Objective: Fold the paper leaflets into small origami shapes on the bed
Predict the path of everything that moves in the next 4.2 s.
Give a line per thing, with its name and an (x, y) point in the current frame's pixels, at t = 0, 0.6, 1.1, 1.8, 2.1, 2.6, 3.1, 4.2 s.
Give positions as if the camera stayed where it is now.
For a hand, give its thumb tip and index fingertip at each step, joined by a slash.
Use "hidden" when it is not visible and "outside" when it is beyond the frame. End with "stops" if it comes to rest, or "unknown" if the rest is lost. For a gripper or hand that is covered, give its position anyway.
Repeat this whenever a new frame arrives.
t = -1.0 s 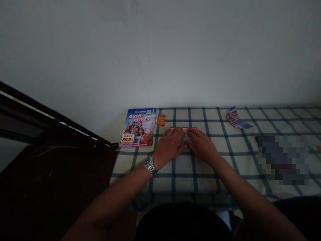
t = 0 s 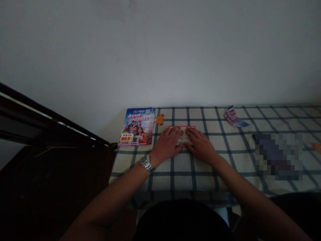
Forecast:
left hand: (183, 143)/(184, 132) (182, 143)/(184, 131) (181, 144)/(184, 132) (181, 141)/(179, 131) (178, 143)/(176, 136) (176, 142)/(181, 137) (177, 146)/(181, 137) (177, 146)/(181, 137)
right hand: (186, 143)/(184, 131) (185, 144)/(184, 131) (186, 144)/(184, 131) (189, 140)/(185, 132) stops

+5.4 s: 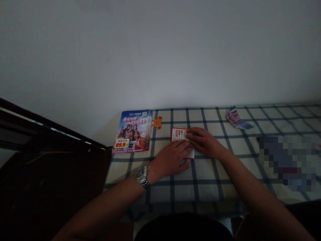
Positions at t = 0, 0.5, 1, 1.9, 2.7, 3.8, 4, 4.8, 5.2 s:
left hand: (190, 161)/(194, 149) (190, 160)/(195, 149) (191, 160)/(195, 149) (190, 160)/(195, 150) (189, 161)/(194, 149) (187, 161)/(191, 151) (186, 161)/(191, 151) (189, 168)/(195, 155) (190, 167)/(195, 154)
right hand: (192, 144)/(185, 138) (194, 143)/(190, 140) (194, 143)/(193, 143) (193, 129)/(193, 130) (195, 140)/(193, 139) (195, 155)/(191, 140) (195, 158)/(191, 140) (194, 138)/(195, 138) (194, 129)/(194, 130)

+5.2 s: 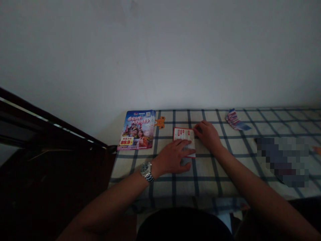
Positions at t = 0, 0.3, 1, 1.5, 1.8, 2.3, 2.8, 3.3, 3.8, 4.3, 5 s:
left hand: (191, 164)/(195, 152) (191, 164)/(195, 152) (191, 164)/(196, 157) (188, 160)/(192, 151) (185, 159)/(188, 150) (187, 154)/(188, 150) (182, 150)/(183, 148) (182, 143)/(183, 137) (181, 140)/(182, 133) stops
right hand: (195, 129)/(195, 130) (195, 128)/(195, 129) (198, 150)/(194, 148) (197, 155)/(193, 151) (195, 157)/(193, 151) (196, 155)/(192, 153) (197, 151)/(194, 147) (196, 144)/(195, 144) (193, 139)/(194, 142) (191, 138)/(190, 130) (191, 138)/(190, 134)

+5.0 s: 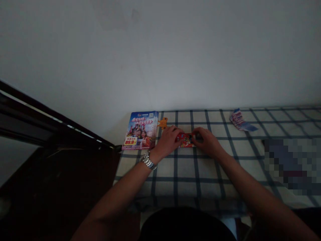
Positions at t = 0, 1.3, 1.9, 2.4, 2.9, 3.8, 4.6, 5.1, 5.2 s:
red and white paper leaflet: (186, 140) (187, 140) (187, 140) (187, 141) (188, 145) (188, 145) (189, 152) stops
left hand: (182, 140)/(184, 134) (183, 137)/(185, 133) (183, 137)/(185, 134) (184, 138)/(186, 135) (186, 141)/(186, 138) (186, 139)/(183, 140) (187, 140)/(186, 140) stops
right hand: (194, 139)/(192, 134) (195, 135)/(193, 134) (195, 134)/(193, 135) (195, 133)/(194, 135) (194, 135)/(193, 136) (193, 135)/(194, 137) (190, 140)/(192, 141) stops

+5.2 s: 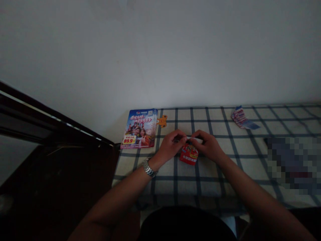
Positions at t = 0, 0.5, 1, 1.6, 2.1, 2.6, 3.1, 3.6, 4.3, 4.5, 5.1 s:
red and white paper leaflet: (189, 151) (189, 151) (186, 145) (187, 145) (188, 145) (188, 144) (187, 143) (188, 145) (188, 146) (187, 144) (189, 146)
left hand: (187, 138)/(186, 139) (188, 139)/(186, 139) (183, 135)/(182, 136) (183, 135)/(182, 136) (184, 136)/(183, 137) (184, 136)/(184, 137) (182, 134)/(182, 135) (183, 135)/(182, 135) (183, 134)/(181, 136) stops
right hand: (190, 139)/(191, 140) (190, 140)/(191, 140) (193, 137)/(192, 135) (193, 138)/(190, 136) (193, 138)/(191, 138) (194, 137)/(192, 137) (196, 136)/(192, 136) (197, 136)/(193, 136) (196, 135)/(192, 135) (196, 135)/(191, 138) (194, 137)/(195, 144)

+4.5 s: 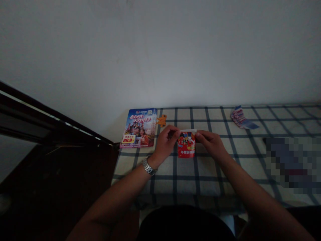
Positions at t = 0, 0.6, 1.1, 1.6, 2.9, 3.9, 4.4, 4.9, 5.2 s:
red and white paper leaflet: (187, 144) (188, 146) (188, 152) (187, 148) (183, 143) (190, 149) (187, 145) (185, 142) (185, 141)
left hand: (181, 132)/(179, 133) (181, 133)/(179, 135) (186, 138)/(186, 140) (184, 135)/(183, 137) (180, 129)/(179, 133) (187, 138)/(186, 141) (184, 136)/(183, 138) (179, 129)/(180, 133) (177, 128)/(178, 132)
right hand: (195, 135)/(191, 138) (193, 137)/(194, 144) (190, 142)/(188, 146) (190, 141)/(188, 145) (190, 142)/(189, 148) (190, 141)/(189, 144) (191, 139)/(190, 144) (192, 136)/(191, 141) (193, 136)/(193, 143)

